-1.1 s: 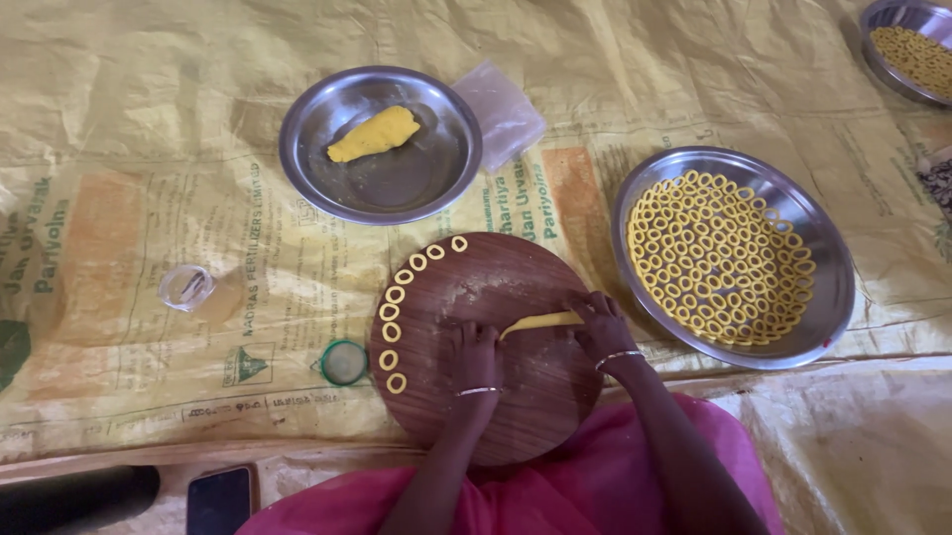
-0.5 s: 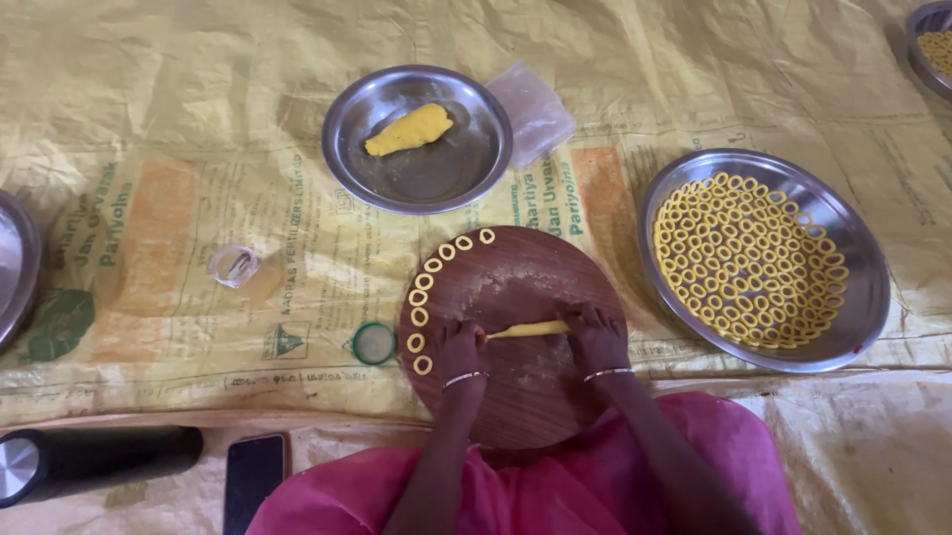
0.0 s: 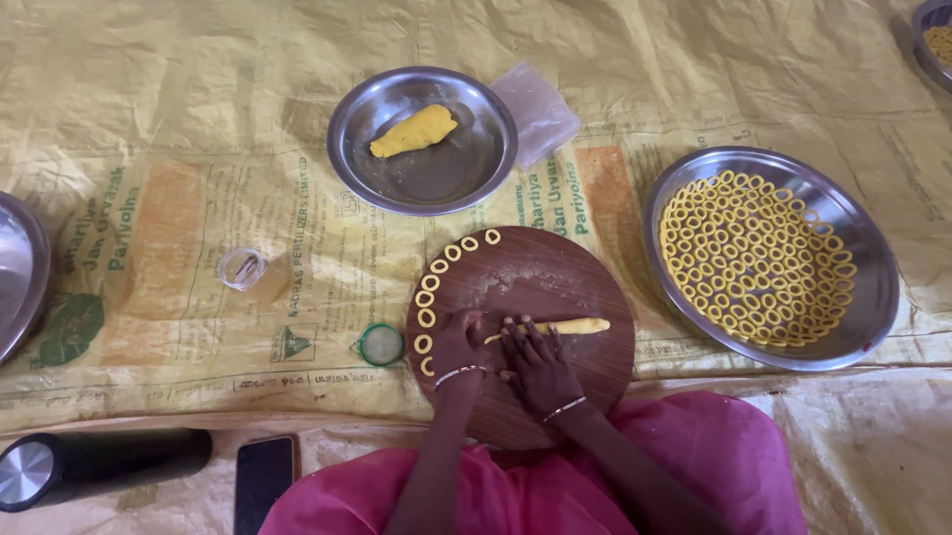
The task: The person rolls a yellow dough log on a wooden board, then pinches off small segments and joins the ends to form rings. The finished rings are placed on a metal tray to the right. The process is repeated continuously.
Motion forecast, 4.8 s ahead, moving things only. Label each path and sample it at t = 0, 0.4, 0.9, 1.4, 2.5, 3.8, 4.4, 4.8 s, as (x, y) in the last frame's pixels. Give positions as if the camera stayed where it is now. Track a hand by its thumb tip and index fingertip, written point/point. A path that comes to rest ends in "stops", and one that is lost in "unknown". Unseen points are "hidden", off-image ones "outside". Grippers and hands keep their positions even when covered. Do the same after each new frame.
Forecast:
thin yellow dough log: (558, 327) (551, 307) (552, 310) (554, 320) (559, 324) (559, 320) (561, 327) (560, 309)
left hand: (476, 332)/(477, 314) (468, 325)/(472, 316) (477, 316)/(480, 310) stops
right hand: (503, 372)/(505, 328) (494, 336)/(501, 293) (498, 334)/(509, 292) (500, 347)/(514, 304) (500, 359)/(511, 317) (508, 360)/(517, 317) (506, 366)/(518, 323) (510, 338)/(520, 298)

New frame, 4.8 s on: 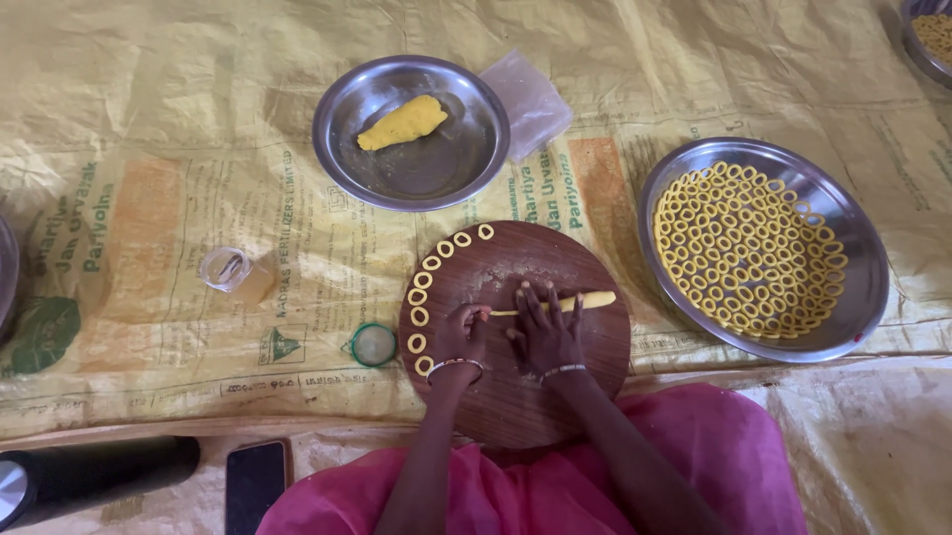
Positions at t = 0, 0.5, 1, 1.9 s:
thin yellow dough log: (561, 305) (563, 323) (568, 329) (563, 307)
right hand: (511, 334)/(520, 294) (514, 357)/(523, 315) (516, 371)/(529, 325) (514, 332)/(531, 289)

